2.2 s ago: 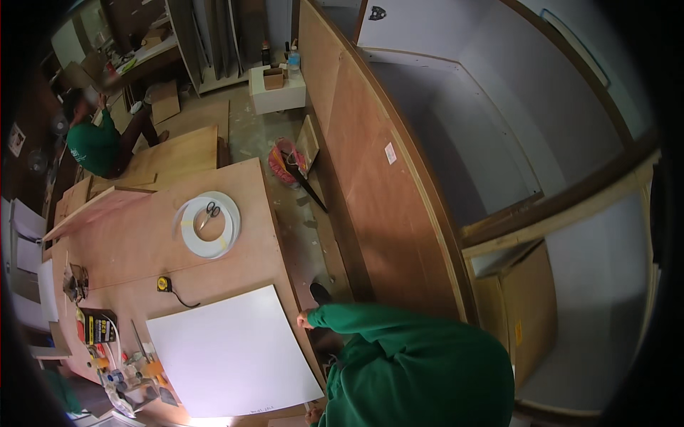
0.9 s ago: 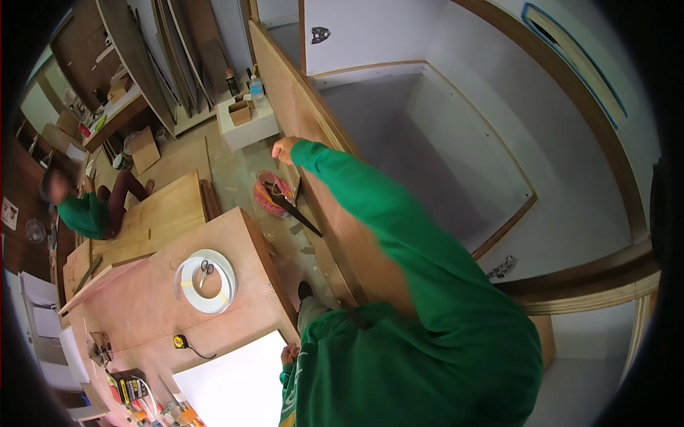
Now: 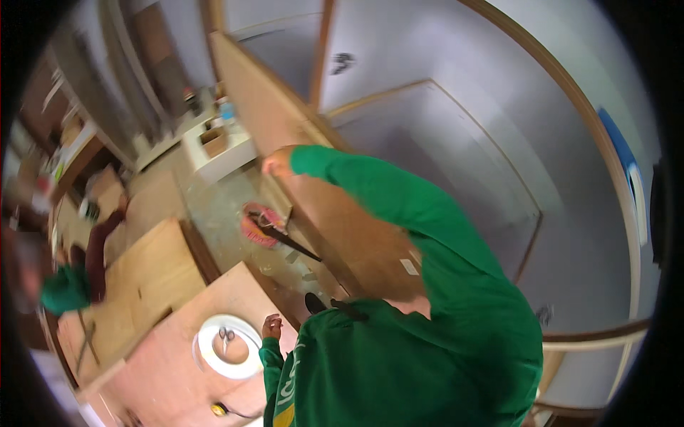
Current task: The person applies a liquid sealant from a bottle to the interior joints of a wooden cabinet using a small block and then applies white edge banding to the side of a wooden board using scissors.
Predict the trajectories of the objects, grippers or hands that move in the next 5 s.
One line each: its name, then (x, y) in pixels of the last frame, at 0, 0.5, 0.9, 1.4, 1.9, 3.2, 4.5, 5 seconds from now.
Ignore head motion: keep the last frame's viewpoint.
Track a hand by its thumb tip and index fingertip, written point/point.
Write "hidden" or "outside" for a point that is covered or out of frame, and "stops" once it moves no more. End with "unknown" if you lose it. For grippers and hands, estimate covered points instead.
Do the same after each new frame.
left hand: (278, 318)/(278, 314) (278, 310)/(277, 302) (378, 301)/(391, 293) (418, 298)/(423, 304) (432, 286)/(444, 298) (397, 299)/(405, 293) (366, 359)/(348, 347) (339, 339)/(329, 326)
right hand: (277, 173)/(267, 172) (259, 184)/(256, 183) (267, 181)/(264, 179) (272, 186)/(266, 183) (276, 187)/(268, 183) (272, 179)/(261, 174) (277, 206)/(264, 206) (262, 206)/(256, 202)

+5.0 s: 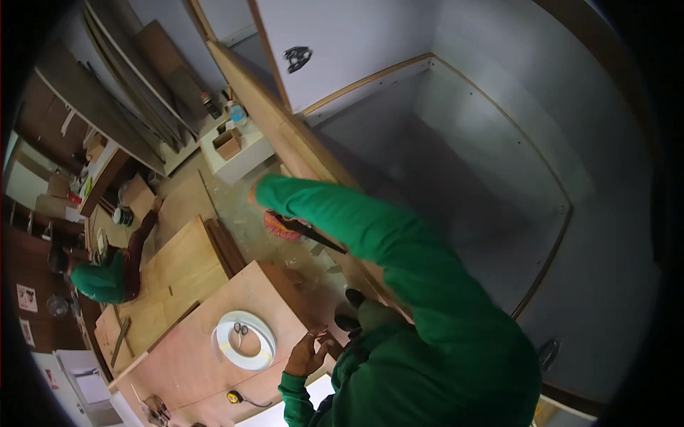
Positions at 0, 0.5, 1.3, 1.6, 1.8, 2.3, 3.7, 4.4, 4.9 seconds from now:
left hand: (331, 342)/(323, 328) (373, 290)/(368, 275) (344, 346)/(333, 342) (348, 368)/(335, 361) (357, 374)/(344, 367) (343, 386)/(333, 379) (290, 370)/(284, 367) (311, 382)/(304, 380) (313, 384)/(310, 383)
right hand: (266, 206)/(262, 202) (264, 206)/(260, 200) (305, 261)/(299, 265) (342, 286)/(337, 287) (356, 319)/(351, 319) (333, 309)/(328, 309) (275, 314)/(271, 303) (291, 324)/(287, 312) (263, 317)/(265, 306)

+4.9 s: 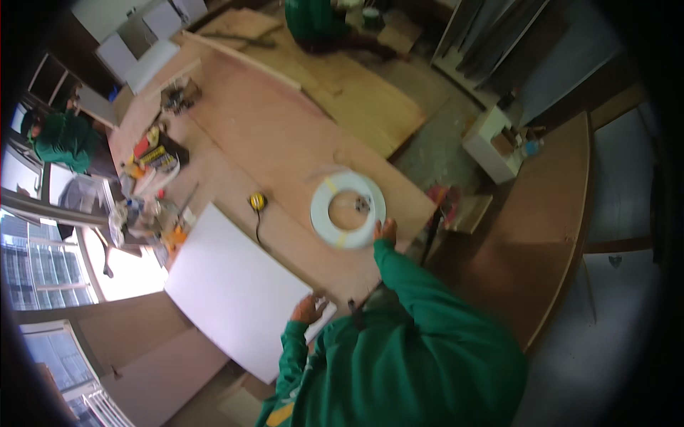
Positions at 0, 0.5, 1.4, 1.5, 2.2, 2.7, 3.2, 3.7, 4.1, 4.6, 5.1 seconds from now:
white edge banding strip: (326, 170) (326, 170) (618, 201) (621, 182) (595, 290) (551, 263) (606, 209) (605, 234) (606, 226) (604, 212) (602, 215)
left hand: (327, 302)/(322, 295) (323, 284)/(318, 274) (473, 319)/(493, 288) (565, 351)/(591, 304) (577, 307)/(572, 305) (584, 285)/(574, 279) (604, 271)/(605, 269) stops
right hand: (374, 220)/(384, 220) (363, 211)/(366, 210) (555, 323)/(530, 312) (569, 307)/(540, 295) (622, 293)/(623, 270) (584, 300)/(587, 291) (576, 276)/(578, 272) (577, 268)/(577, 266) (577, 266)/(579, 267) (569, 264)/(564, 263) (568, 262)/(561, 260)

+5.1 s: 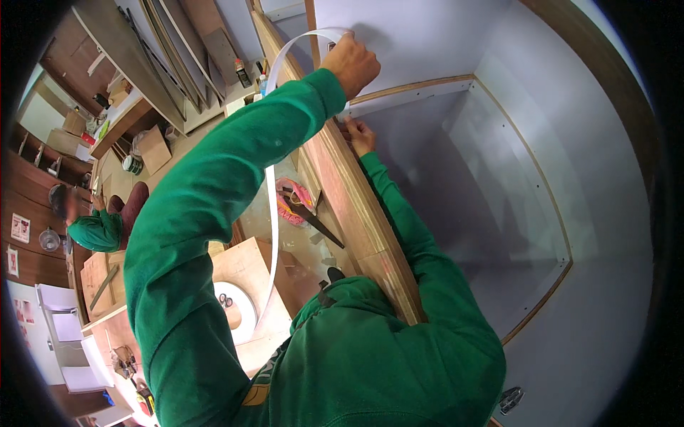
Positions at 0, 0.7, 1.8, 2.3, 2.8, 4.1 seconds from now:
white edge banding strip: (276, 66) (268, 81) (275, 73) (236, 218) hidden (194, 365)
left hand: (356, 68)/(352, 73) (354, 90)/(350, 92) (350, 99)/(346, 97) (166, 175)/(170, 167) unknown
right hand: (346, 117)/(345, 123) (341, 118)/(341, 123) (344, 117)/(344, 121) (344, 110)/(342, 111) (213, 236)/(211, 232) (232, 310)/(234, 305)

